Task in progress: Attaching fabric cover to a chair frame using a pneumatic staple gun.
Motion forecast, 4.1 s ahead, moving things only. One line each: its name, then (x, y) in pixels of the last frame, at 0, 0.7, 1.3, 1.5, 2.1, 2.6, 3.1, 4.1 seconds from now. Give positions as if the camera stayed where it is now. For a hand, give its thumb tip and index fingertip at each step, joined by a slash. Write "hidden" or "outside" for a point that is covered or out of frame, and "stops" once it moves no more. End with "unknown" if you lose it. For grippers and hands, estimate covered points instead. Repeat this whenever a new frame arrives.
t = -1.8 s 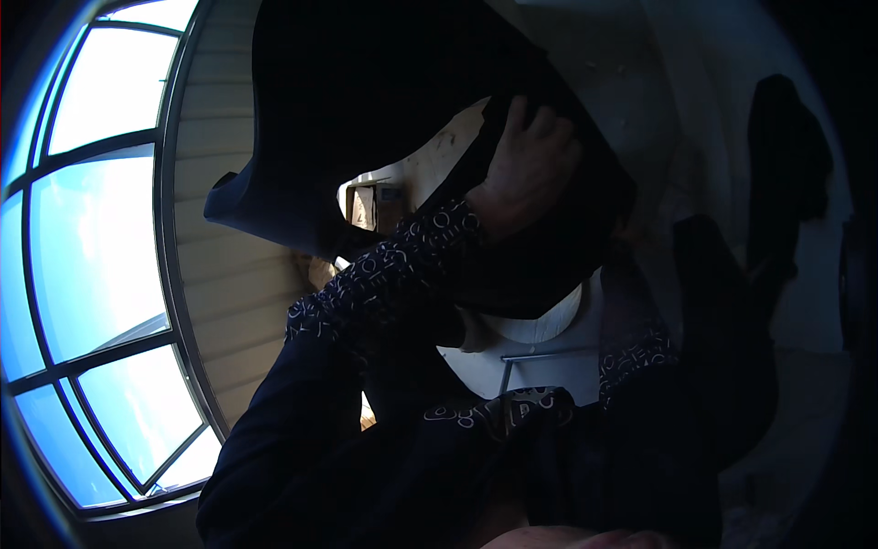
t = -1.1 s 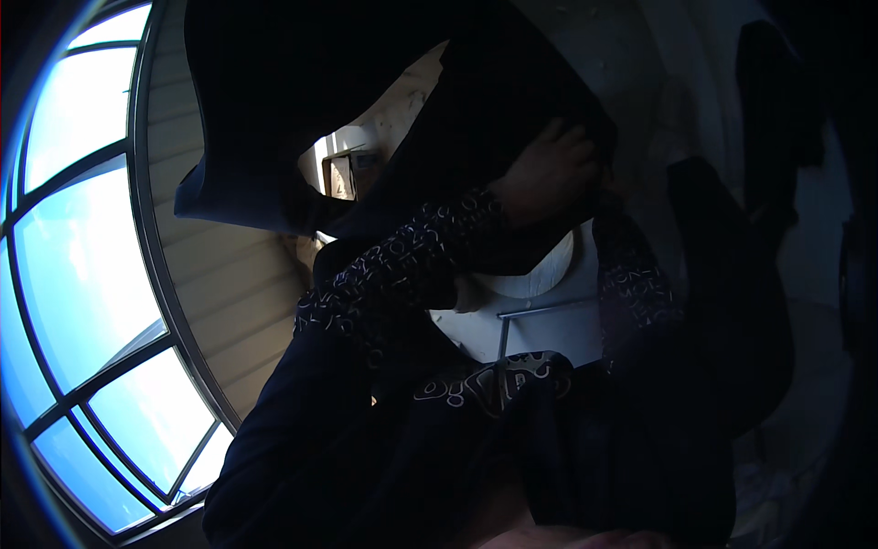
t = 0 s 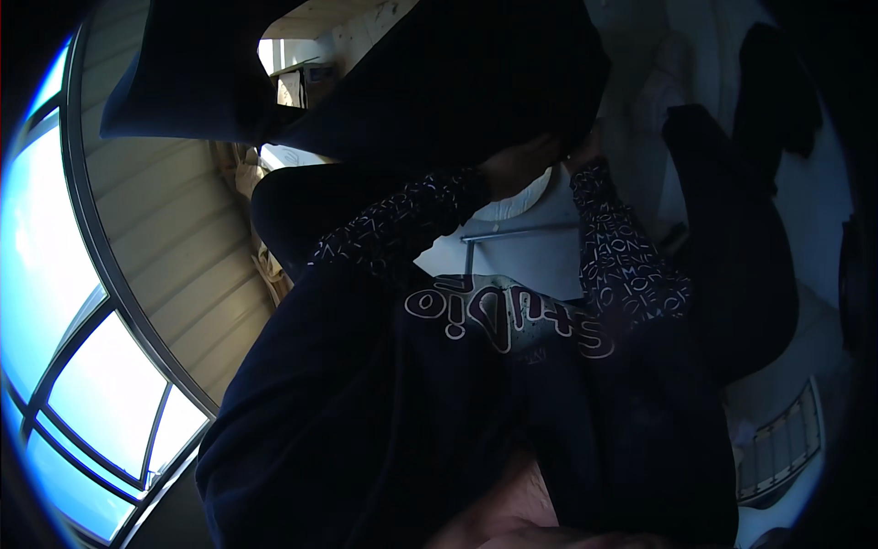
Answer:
chair frame with black fabric cover: (398, 69) (463, 80) (485, 28) (446, 20) outside (363, 18) (384, 12) (273, 62)
left hand: (536, 166)/(555, 151) (429, 180)/(445, 175) (412, 179)/(425, 181) (405, 172)/(407, 182) (414, 169)/(421, 172) (415, 153)/(424, 157) (294, 98)/(293, 90) (336, 135)/(351, 131)
right hand: (599, 119)/(576, 108) (535, 171)/(535, 174) (507, 189)/(514, 187) (494, 190)/(502, 188) (374, 213)/(370, 197) (311, 120)/(324, 61) (298, 93)/(268, 74) (114, 114)/outside

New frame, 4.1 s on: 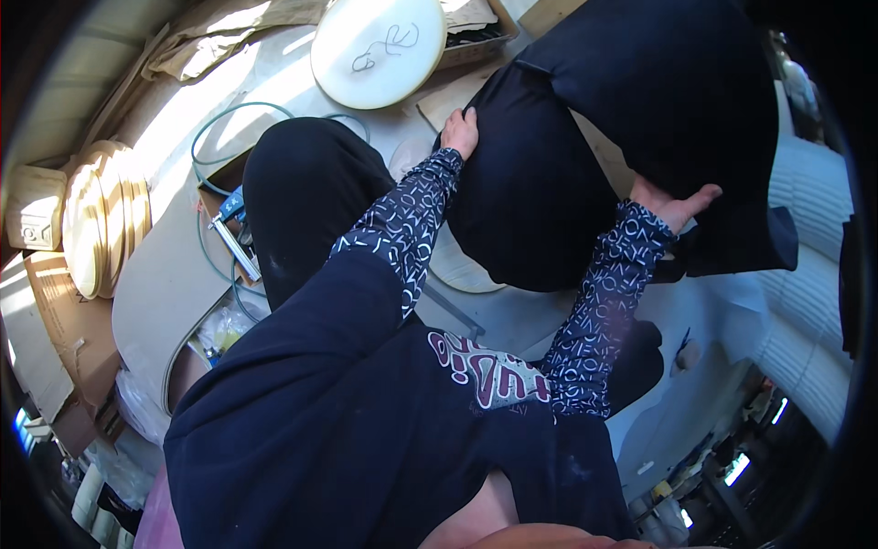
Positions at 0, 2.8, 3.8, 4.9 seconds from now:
chair frame with black fabric cover: (617, 137) (617, 176) (581, 249) (556, 243)
left hand: (471, 107)/(460, 109) (705, 330)/(706, 324) (509, 247)/(507, 251) (550, 362)/(551, 356)
right hand: (715, 189)/(696, 176) (615, 370)/(607, 326) (649, 371)/(638, 338) (580, 334)/(600, 325)

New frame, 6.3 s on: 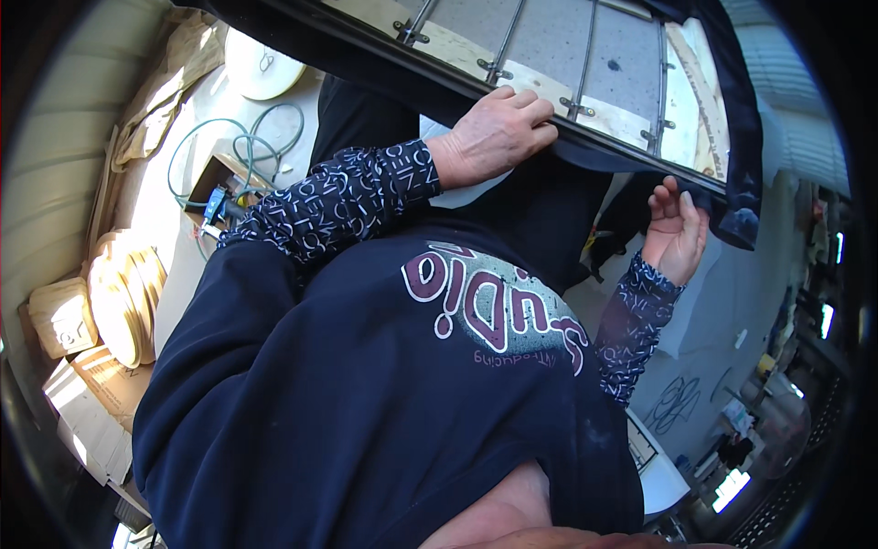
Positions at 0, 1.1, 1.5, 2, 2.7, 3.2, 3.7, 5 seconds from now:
chair frame with black fabric cover: (549, 69) (510, 52) (568, 68) (547, 63) (579, 43) (535, 20) (549, 46) (549, 39)
blue pneumatic staple gun: (218, 209) (218, 209) (218, 209) (218, 209) (218, 209) (218, 209) (216, 219) (511, 82)
left hand: (538, 139)/(545, 133) (545, 80)/(537, 78) (513, 122)/(522, 80) (515, 81)/(521, 77) (432, 47)/(431, 42) (190, 217)/(194, 215) (241, 211)/(212, 219) (546, 109)/(515, 119)
right hand: (686, 196)/(685, 181) (544, 98)/(551, 90) (564, 91)/(565, 89) (522, 111)/(531, 94) (548, 78)/(556, 76) (567, 86)/(570, 83) (535, 83)/(540, 80) (541, 65)/(540, 66)

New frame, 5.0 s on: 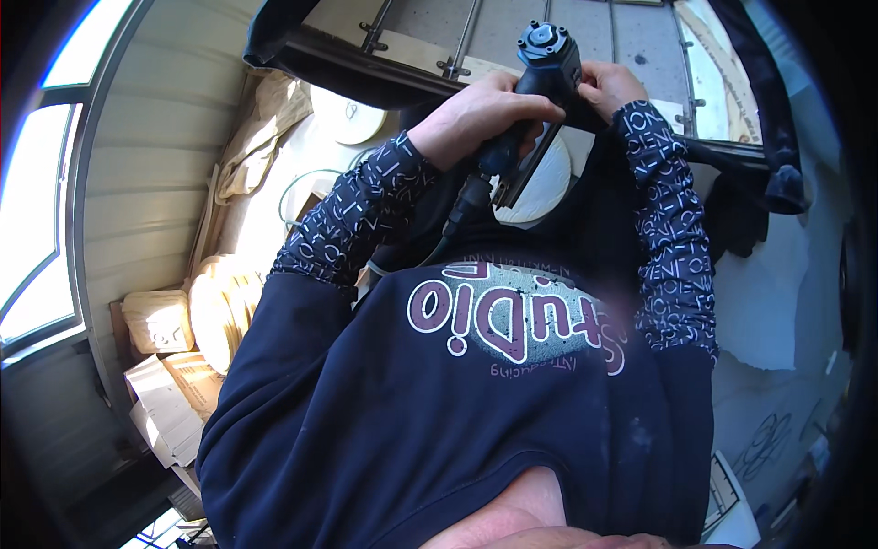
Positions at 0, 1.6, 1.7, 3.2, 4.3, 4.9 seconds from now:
chair frame with black fabric cover: (576, 55) (552, 43) (558, 47) (544, 64) (549, 59) (593, 56)
blue pneumatic staple gun: (532, 99) (324, 201) (334, 204) (408, 72) (479, 65) (316, 185)
left hand: (560, 114)/(542, 129) (348, 199)/(340, 209) (356, 208)/(346, 218) (438, 95)/(431, 105) (496, 94)/(472, 101) (339, 187)/(332, 200)
right hand: (576, 81)/(578, 82) (458, 74)/(460, 72) (461, 72)/(463, 71) (488, 84)/(492, 68) (494, 60)/(490, 55) (509, 80)/(516, 64)

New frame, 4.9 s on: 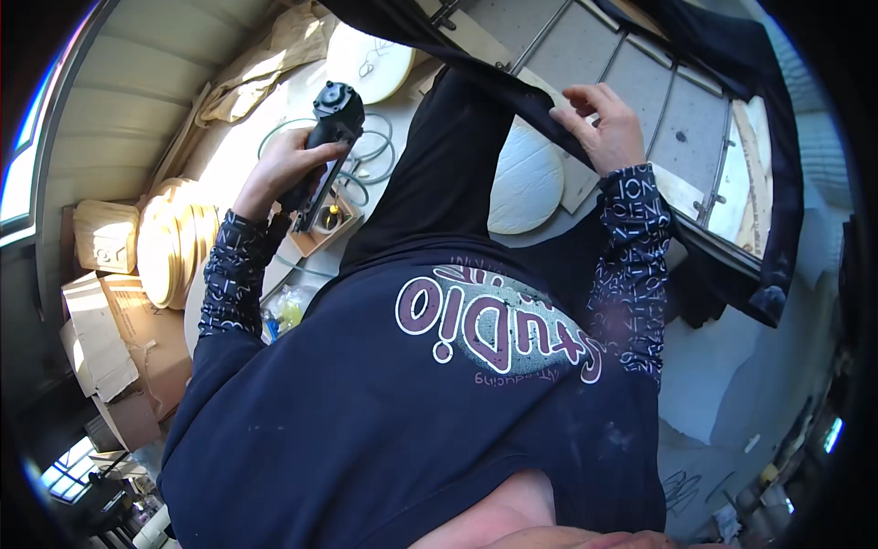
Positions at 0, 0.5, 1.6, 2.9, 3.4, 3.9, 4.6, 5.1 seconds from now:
chair frame with black fabric cover: (631, 110) (639, 113) (656, 67) (656, 67) (656, 67) (656, 67) (607, 66) (596, 56)
blue pneumatic staple gun: (327, 140) (350, 182) (325, 130) (353, 21) (348, 24) (334, 89) (371, 147) (368, 135)
left hand: (345, 149)/(331, 160) (360, 189)/(347, 196) (282, 145)/(286, 137) (325, 87)/(322, 74) (317, 37)/(302, 27) (338, 113)/(345, 112) (365, 151)/(360, 152) (372, 148)/(365, 141)
right hand: (561, 107)/(571, 94) (517, 116)/(524, 110) (339, 85)/(331, 113) outside/(377, 7) (387, 2)/(368, 26) (328, 128)/(332, 103) (811, 205)/(795, 197) (796, 232)/(777, 200)

